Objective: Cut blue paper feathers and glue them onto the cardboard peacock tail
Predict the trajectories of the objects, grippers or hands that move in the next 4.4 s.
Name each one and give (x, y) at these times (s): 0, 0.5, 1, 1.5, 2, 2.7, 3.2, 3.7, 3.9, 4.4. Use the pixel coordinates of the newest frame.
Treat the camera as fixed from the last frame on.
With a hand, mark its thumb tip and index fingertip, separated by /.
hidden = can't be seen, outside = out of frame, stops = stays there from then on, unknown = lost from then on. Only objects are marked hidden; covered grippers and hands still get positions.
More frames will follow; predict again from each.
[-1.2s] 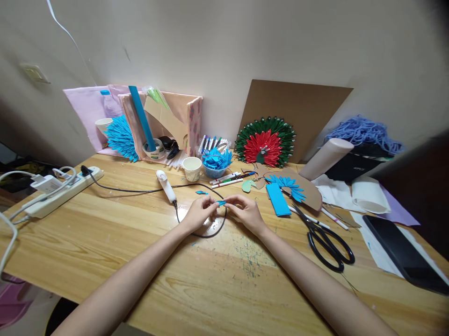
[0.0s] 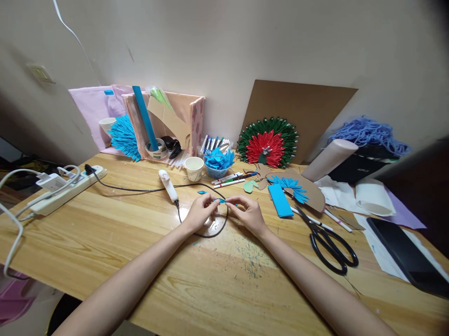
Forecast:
small blue paper feather: (222, 201) (222, 202) (220, 201) (220, 200) (220, 200) (220, 200) (227, 206) (312, 237) (317, 238) (305, 226)
left hand: (220, 201)/(217, 205) (220, 200)/(218, 205) (218, 198)/(217, 207) (218, 198)/(215, 207) (218, 198)/(214, 206) (218, 199)/(214, 205) (227, 206)/(221, 211) (311, 234)/(302, 239) (317, 235)/(308, 240) (306, 224)/(296, 228)
right hand: (228, 204)/(227, 204) (229, 204)/(227, 205) (229, 206)/(228, 207) (230, 205)/(227, 206) (227, 205)/(225, 204) (228, 203)/(224, 203) (299, 196)/(297, 185) (390, 240)/(428, 242) (394, 239)/(429, 241) (326, 196)/(331, 194)

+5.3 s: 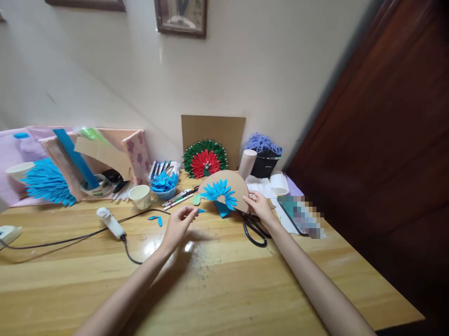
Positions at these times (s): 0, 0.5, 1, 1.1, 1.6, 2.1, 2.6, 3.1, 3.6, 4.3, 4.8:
small blue paper feather: (201, 211) (179, 224) (178, 232) (179, 232) (176, 231) (172, 230) (169, 229) (169, 229) (174, 230) (175, 245) (180, 245)
fan-shaped cardboard peacock tail with blue feathers: (224, 190) (190, 235) (188, 243) (189, 244) (189, 246) (190, 244) (220, 199) (210, 210) (198, 232) (183, 257) (184, 259)
left hand: (198, 210)/(198, 213) (176, 221)/(176, 224) (179, 227)/(177, 229) (180, 227)/(178, 229) (183, 234)/(182, 235) (187, 233)/(183, 232) (167, 224)/(165, 227) (167, 226)/(166, 227) (170, 232)/(172, 228) (172, 242)/(179, 243) (177, 243)/(183, 240)
right hand: (243, 197)/(244, 193) (208, 225)/(206, 218) (207, 232)/(204, 224) (207, 232)/(204, 224) (206, 233)/(203, 226) (207, 232)/(204, 225) (239, 201)/(238, 197) (229, 207)/(225, 203) (216, 219)/(213, 216) (200, 236)/(197, 230) (202, 231)/(199, 228)

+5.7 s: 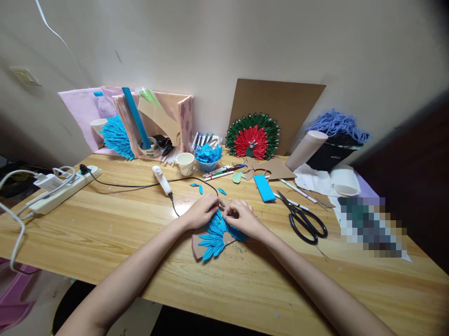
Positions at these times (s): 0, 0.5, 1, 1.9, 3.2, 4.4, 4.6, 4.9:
small blue paper feather: (219, 213) (220, 211) (220, 205) (148, 198) (139, 191) stops
fan-shaped cardboard peacock tail with blue feathers: (221, 230) (221, 230) (222, 229) (273, 193) stops
white hot glue gun: (161, 178) (161, 178) (161, 178) (161, 178) (161, 187) (161, 192) stops
left hand: (218, 208)/(223, 209) (218, 205)/(223, 204) (217, 198)/(221, 194) (145, 195)/(145, 195) (134, 191)/(136, 191) stops
right hand: (225, 217)/(225, 218) (229, 211)/(228, 209) (243, 204)/(242, 206) (206, 194)/(202, 192) (160, 200)/(158, 200) (161, 204)/(165, 209) (160, 203)/(165, 210) (160, 204)/(161, 209)

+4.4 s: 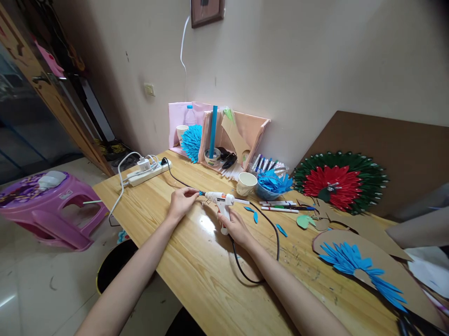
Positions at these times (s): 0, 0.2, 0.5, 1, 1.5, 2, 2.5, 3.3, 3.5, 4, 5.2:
small blue paper feather: (201, 193) (201, 194) (201, 193) (201, 193) (201, 194) (200, 193) (195, 188) (184, 178) (224, 193) (364, 244) (317, 257)
fan-shaped cardboard peacock tail with blue feathers: (363, 264) (363, 264) (363, 264) (363, 264) (363, 264) (363, 264) (363, 264) (363, 264) (355, 252) (371, 254) (319, 291)
white hot glue gun: (222, 202) (222, 202) (222, 202) (222, 202) (222, 202) (222, 202) (224, 194) (214, 184) stops
left hand: (200, 194)/(199, 192) (199, 194)/(199, 192) (199, 193)/(198, 191) (199, 194)/(199, 193) (201, 194)/(200, 190) (200, 193)/(198, 190) (193, 188)/(192, 185) (183, 180)/(180, 177) (220, 196)/(216, 190) (361, 246)/(351, 238) (317, 248)/(317, 248)
right hand: (219, 213)/(220, 220) (219, 213)/(220, 221) (219, 213)/(217, 218) (219, 213)/(217, 217) (219, 213)/(219, 221) (219, 213)/(219, 222) (219, 203)/(216, 205) (267, 218)/(262, 210) (377, 253)/(368, 247) (443, 280)/(421, 279) (336, 277)/(331, 275)

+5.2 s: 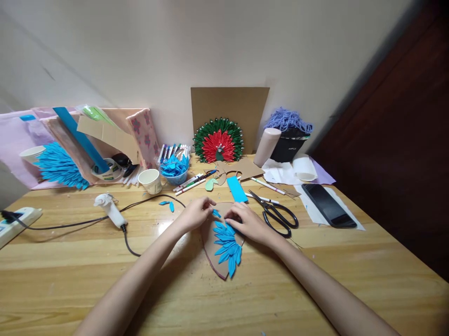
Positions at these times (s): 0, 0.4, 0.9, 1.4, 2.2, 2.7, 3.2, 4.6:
small blue paper feather: (217, 214) (219, 216) (221, 219) (222, 221) stops
left hand: (213, 208)/(216, 206) (215, 209)/(219, 207) (216, 213)/(221, 211) (217, 214)/(223, 212) (222, 217)/(225, 214) (223, 219)/(226, 217) (225, 219)/(226, 217) (219, 219)/(223, 218)

